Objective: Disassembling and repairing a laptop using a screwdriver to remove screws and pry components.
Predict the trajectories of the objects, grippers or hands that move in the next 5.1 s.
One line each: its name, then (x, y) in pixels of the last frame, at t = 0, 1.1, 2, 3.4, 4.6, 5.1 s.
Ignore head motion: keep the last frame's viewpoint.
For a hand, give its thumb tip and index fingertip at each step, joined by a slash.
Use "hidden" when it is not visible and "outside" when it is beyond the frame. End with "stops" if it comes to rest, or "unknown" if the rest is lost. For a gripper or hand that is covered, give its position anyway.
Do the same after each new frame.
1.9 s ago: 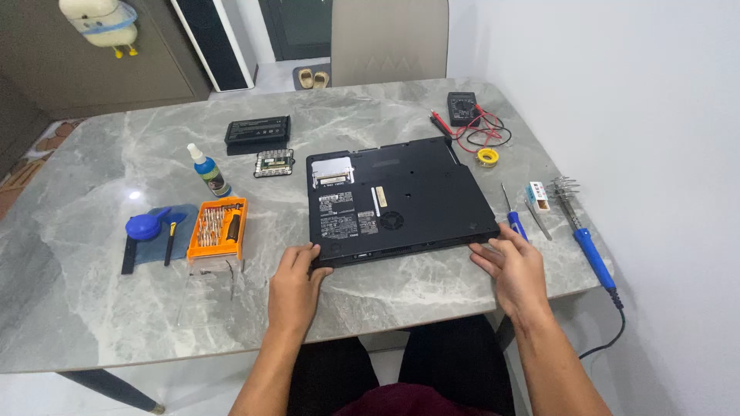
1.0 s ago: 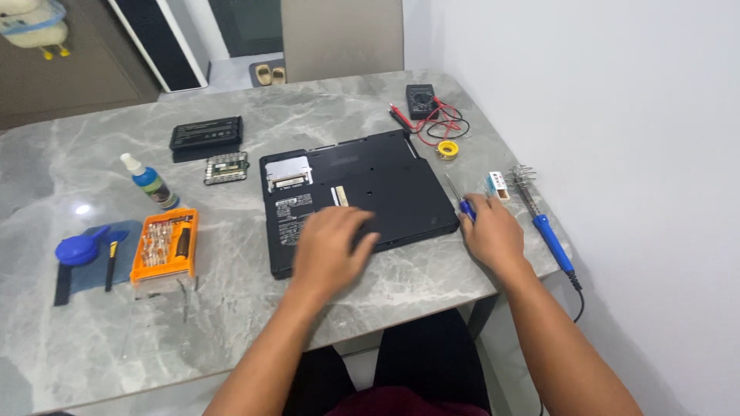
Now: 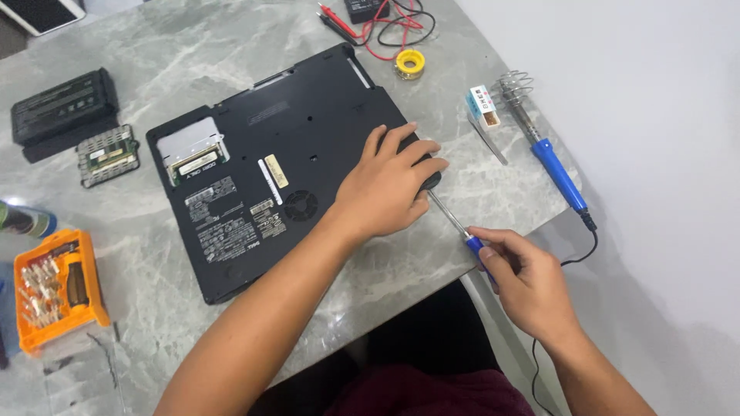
left hand: (418, 196)/(438, 167) (423, 194)/(443, 164) (425, 194)/(443, 163) (468, 227)/(442, 224) (411, 192)/(419, 143) (411, 190)/(418, 142)
right hand: (489, 253)/(474, 233) (481, 250)/(466, 234) (474, 255)/(473, 238) (495, 246)/(480, 263) (480, 242)/(502, 224) (472, 249)/(495, 218)

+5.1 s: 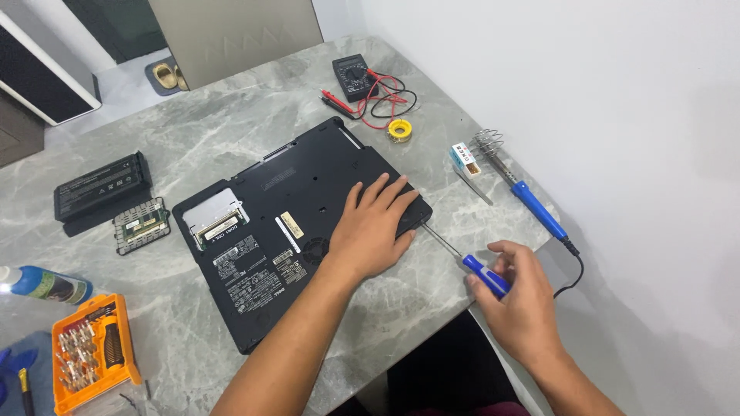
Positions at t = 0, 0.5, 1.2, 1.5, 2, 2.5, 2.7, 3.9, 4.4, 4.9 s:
right hand: (472, 278)/(488, 249) (470, 267)/(481, 247) (469, 275)/(482, 254) (477, 265)/(477, 259) (468, 279)/(474, 261) (467, 267)/(475, 255) (473, 270)/(476, 256) (477, 262)/(470, 250) (476, 266)/(473, 249) (468, 277)/(469, 257)

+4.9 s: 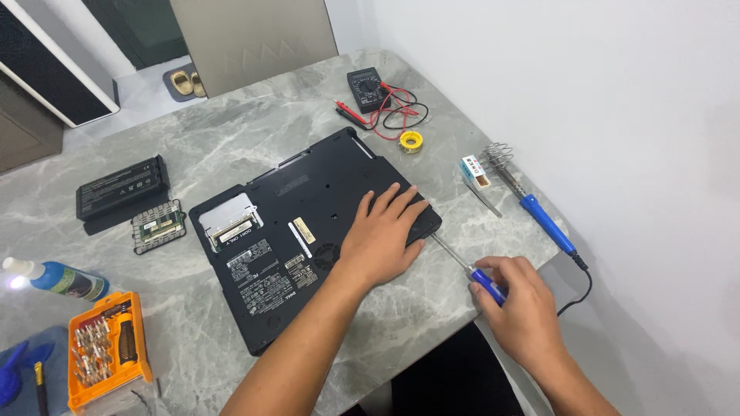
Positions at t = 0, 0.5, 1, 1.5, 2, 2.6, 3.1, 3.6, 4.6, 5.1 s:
blue-handled screwdriver: (475, 274) (473, 274) (472, 277) (481, 249) (443, 229) (448, 224) (470, 228) (469, 235) hidden hidden
tiny laptop screw: hidden hidden hidden hidden hidden hidden (439, 232) (434, 231) outside outside
left hand: (423, 241)/(425, 202) (423, 241)/(425, 202) (423, 241)/(425, 202) (422, 243)/(425, 205) (421, 242)/(421, 207) (423, 242)/(424, 204) (428, 238)/(432, 221) (431, 230)/(430, 230) outside outside
right hand: (476, 288)/(477, 268) (475, 284)/(481, 263) (474, 288)/(474, 270) (457, 254)/(459, 249) (433, 238)/(439, 237) (434, 237)/(442, 235) (441, 238)/(444, 236) (438, 233)/(436, 227) unknown

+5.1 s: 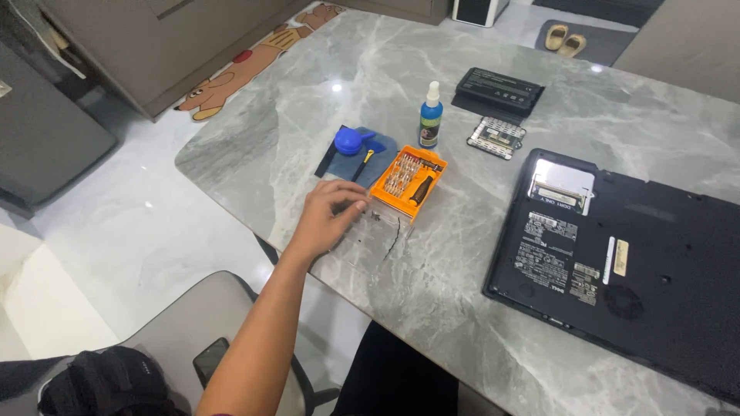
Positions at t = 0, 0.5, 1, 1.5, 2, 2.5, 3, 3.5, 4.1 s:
blue-handled screwdriver: hidden outside (492, 393) (484, 383) (480, 380) (477, 375) (485, 382) stops
left hand: (364, 201)/(369, 201) (433, 273)/(440, 268) (489, 301)/(514, 285) (492, 315)/(514, 294) (493, 315)/(515, 293) (496, 317)/(519, 292) (495, 317)/(519, 294) (500, 344)/(516, 287) (503, 350)/(515, 288)

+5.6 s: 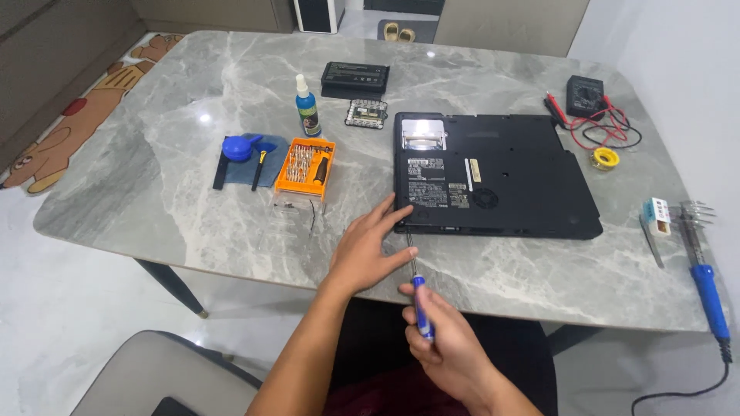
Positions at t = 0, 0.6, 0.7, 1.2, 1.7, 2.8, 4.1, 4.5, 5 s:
left hand: (415, 252)/(411, 208) (414, 250)/(412, 208) (414, 249)/(412, 207) (417, 254)/(413, 208) (416, 249)/(412, 208) (413, 247)/(412, 208) (412, 245)/(412, 209) (406, 242)/(398, 223) (403, 241)/(407, 235)
right hand: (421, 291)/(402, 290) (423, 297)/(412, 278) (424, 303)/(410, 279) (412, 312)/(398, 287) (420, 308)/(399, 289) (413, 314)/(404, 289) (415, 313)/(400, 296) (419, 311)/(403, 294) (415, 315)/(409, 294)

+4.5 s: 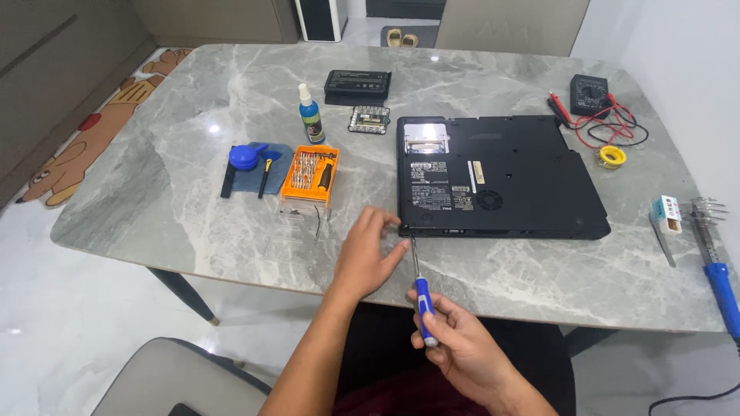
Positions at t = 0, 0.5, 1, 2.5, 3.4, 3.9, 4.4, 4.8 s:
left hand: (408, 243)/(400, 224) (405, 243)/(409, 237) stops
right hand: (422, 312)/(407, 295) (418, 316)/(412, 295) (421, 315)/(415, 291) (416, 318)/(416, 286) (425, 306)/(412, 287) (420, 303)/(423, 289) (416, 307)/(422, 289) (429, 296)/(424, 283)

